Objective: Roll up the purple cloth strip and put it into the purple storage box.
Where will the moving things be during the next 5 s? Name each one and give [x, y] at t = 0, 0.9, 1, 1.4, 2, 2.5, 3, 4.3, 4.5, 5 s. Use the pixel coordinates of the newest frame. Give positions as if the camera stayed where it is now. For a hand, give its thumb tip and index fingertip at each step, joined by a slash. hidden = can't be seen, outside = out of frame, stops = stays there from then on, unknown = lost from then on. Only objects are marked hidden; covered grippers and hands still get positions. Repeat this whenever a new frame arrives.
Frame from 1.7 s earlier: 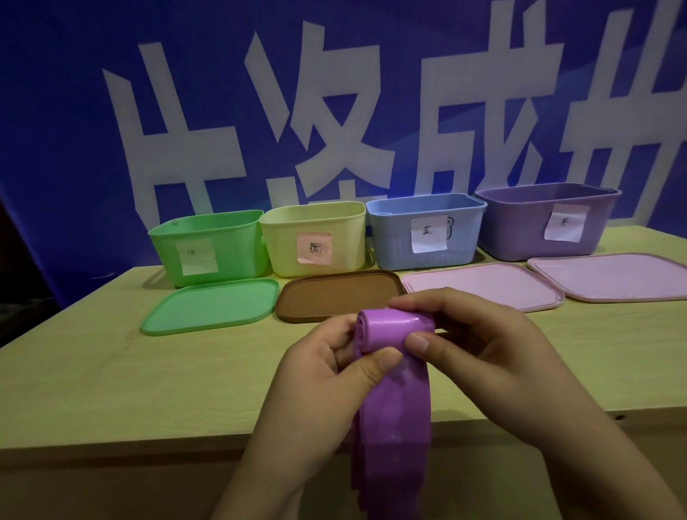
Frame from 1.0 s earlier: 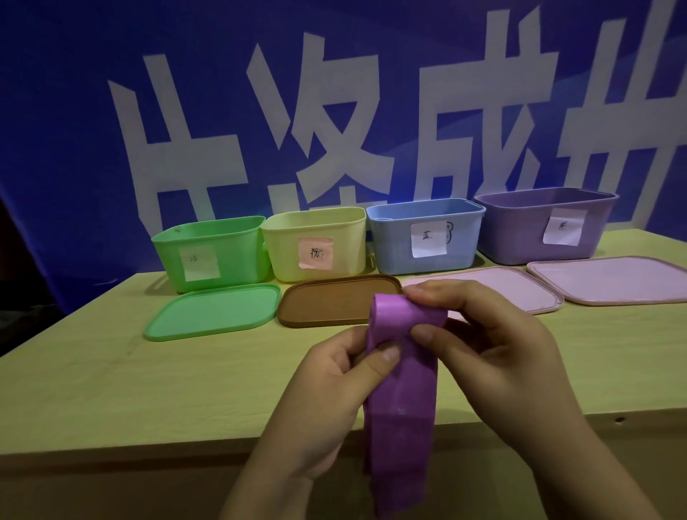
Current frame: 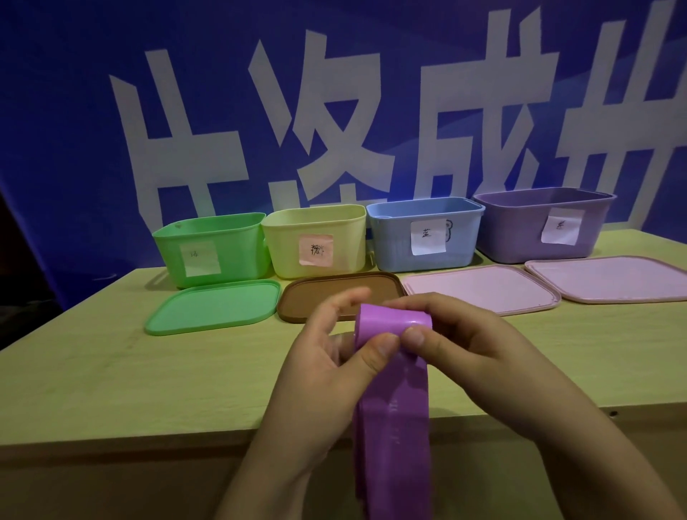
purple cloth strip: [394, 381] [410, 362] [407, 362] [396, 369] [410, 380] [424, 367] [405, 380] [408, 337] [405, 340] [401, 351]
left hand: [407, 341]/[382, 289] [420, 349]/[426, 329] [413, 343]/[418, 324] [391, 340]/[410, 326] [418, 359]/[421, 334] [451, 379]/[444, 336] [413, 366]/[421, 341] [423, 389]/[401, 307] [436, 358]/[420, 312] [394, 352]/[408, 327]
right hand: [412, 335]/[379, 309] [438, 318]/[426, 265] [420, 315]/[424, 268] [404, 337]/[397, 296] [421, 337]/[389, 307] [413, 339]/[402, 291] [409, 350]/[401, 295] [430, 336]/[414, 283] [419, 334]/[410, 274] [415, 335]/[413, 280]

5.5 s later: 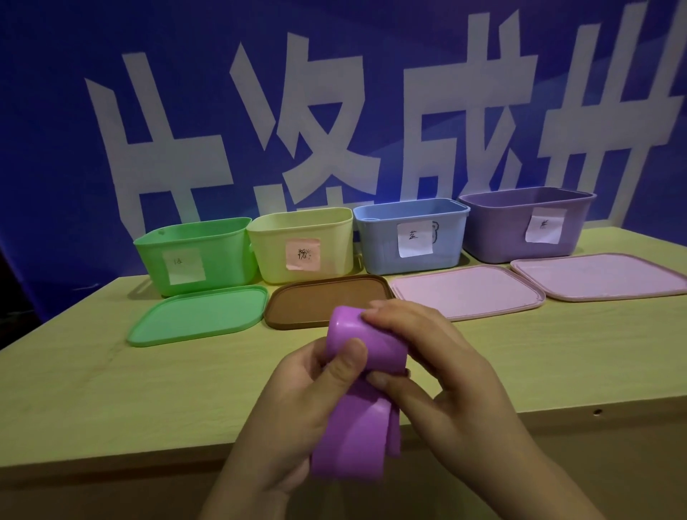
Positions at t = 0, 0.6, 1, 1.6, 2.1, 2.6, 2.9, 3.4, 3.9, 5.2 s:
purple cloth strip: [362, 381] [389, 358] [420, 324] [434, 321] [440, 328] [420, 349] [422, 356] [410, 377] [413, 358] [408, 380]
left hand: [378, 366]/[386, 350] [395, 384]/[378, 338] [388, 377]/[367, 350] [391, 374]/[389, 373] [412, 375]/[400, 390] [437, 379]/[425, 348] [441, 387]/[434, 361] [422, 386]/[429, 366] [425, 404]/[413, 345] [448, 403]/[416, 344]
right hand: [369, 372]/[361, 312] [403, 368]/[391, 304] [447, 321]/[441, 271] [471, 309]/[448, 273] [476, 309]/[459, 265] [431, 340]/[428, 291] [430, 363]/[428, 303] [409, 402]/[396, 331] [428, 379]/[416, 316] [449, 370]/[424, 331]

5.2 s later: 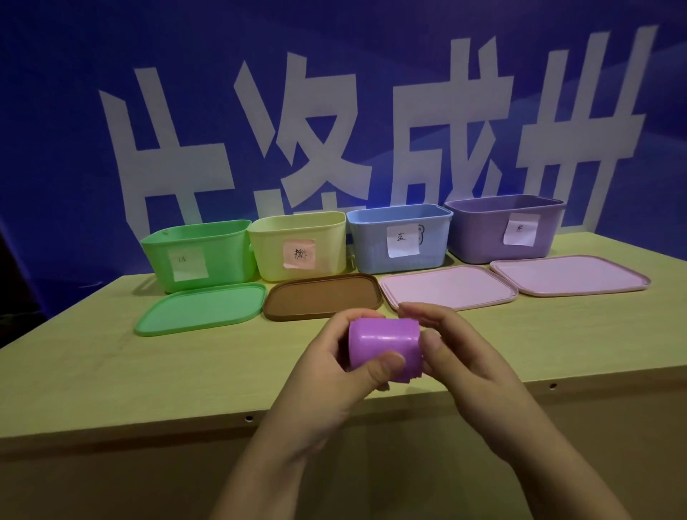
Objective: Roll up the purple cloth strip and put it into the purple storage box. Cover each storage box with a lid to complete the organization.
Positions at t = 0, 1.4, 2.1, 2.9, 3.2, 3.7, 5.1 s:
purple cloth strip: [384, 345] [421, 291] [489, 179] [491, 203] [486, 237] [485, 239] [511, 208]
large pink lid: [569, 274] [569, 274] [569, 274] [569, 274] [569, 274] [569, 274] [569, 258]
left hand: [413, 360]/[392, 320] [410, 281]/[411, 274] [468, 156]/[483, 167] [466, 169]/[471, 180] [459, 177]/[462, 188] [458, 172]/[462, 183] [531, 259]/[526, 269]
right hand: [414, 334]/[397, 307] [426, 303]/[414, 267] [495, 169]/[482, 125] [489, 202]/[485, 191] [490, 234]/[484, 224] [488, 234]/[475, 222] [639, 247]/[631, 242]

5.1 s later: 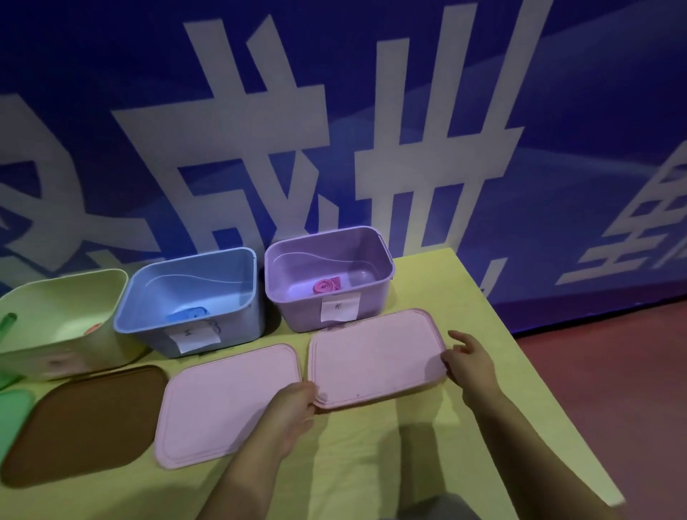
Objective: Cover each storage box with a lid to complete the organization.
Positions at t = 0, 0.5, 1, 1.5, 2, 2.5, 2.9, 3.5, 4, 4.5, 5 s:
large pink lid: [377, 357] [348, 304] [344, 283] [332, 269] [328, 274] [331, 262] [345, 260] stops
smaller pink lid: [225, 403] [225, 403] [225, 403] [225, 403] [225, 403] [225, 403] [226, 400] [177, 380] [169, 313] [185, 285] [190, 290]
left hand: [317, 389]/[321, 385] [293, 322]/[288, 313] [267, 261]/[273, 268] [272, 291]/[278, 284] [278, 295]/[279, 290] [239, 318]/[244, 324] [157, 457]/[162, 442] [115, 416]/[106, 413] [59, 301]/[80, 301] [116, 325]/[126, 315] [124, 323]/[128, 315]
right hand: [444, 355]/[447, 334] [441, 244]/[427, 255] [405, 254]/[405, 241] [384, 243]/[388, 235] [380, 246]/[383, 237] [364, 261]/[374, 243] [293, 383]/[306, 362] [271, 328]/[261, 325] [259, 293]/[257, 270] [249, 270]/[252, 263] [241, 282]/[243, 266]

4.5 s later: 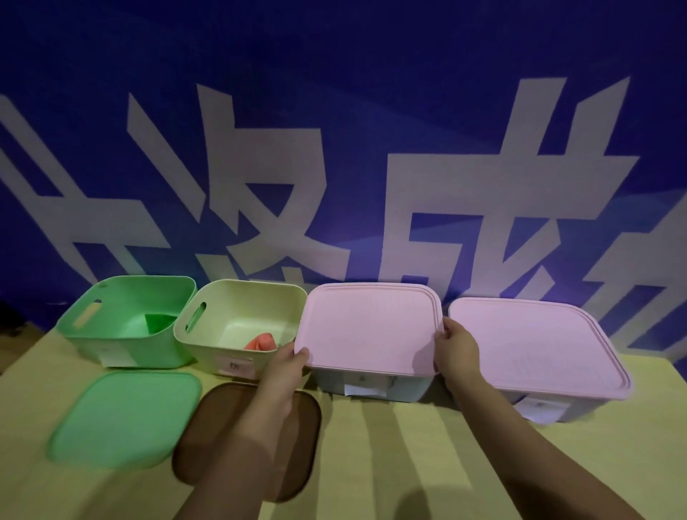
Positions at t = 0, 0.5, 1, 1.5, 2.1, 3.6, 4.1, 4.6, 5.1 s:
brown lid: [247, 441] [247, 441] [247, 441] [247, 441] [238, 421] [232, 318] [239, 313] stops
left hand: [305, 352]/[312, 342] [309, 351]/[309, 342] [284, 364]/[288, 375] [177, 477]/[179, 476] [168, 450]/[178, 421] [182, 340]/[183, 328] [192, 317]/[187, 314] [183, 328]/[176, 315] [186, 328]/[186, 310]
right hand: [440, 331]/[439, 321] [423, 339]/[424, 320] [415, 323]/[414, 304] [317, 463]/[339, 437] [253, 452]/[289, 426] [265, 283]/[288, 271] [247, 334]/[269, 316] [247, 339]/[269, 317] [247, 338]/[266, 323]

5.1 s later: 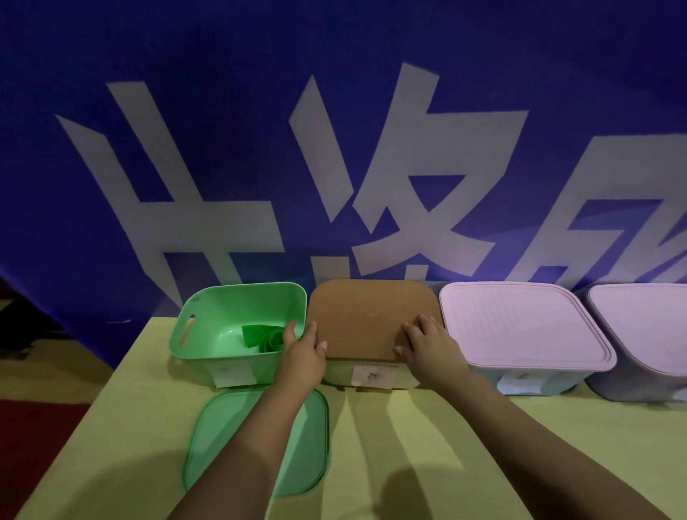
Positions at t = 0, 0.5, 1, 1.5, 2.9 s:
green lid: [258, 442] [258, 442] [254, 450] [217, 386] [242, 324]
left hand: [323, 337]/[310, 317] [196, 446]/[179, 434] [169, 499]/[178, 459] [124, 389]/[134, 382] [186, 317]/[182, 306]
right hand: [396, 342]/[403, 324] [325, 432]/[329, 405] [306, 455]/[324, 419] [293, 351]/[313, 322] [244, 352]/[271, 307]

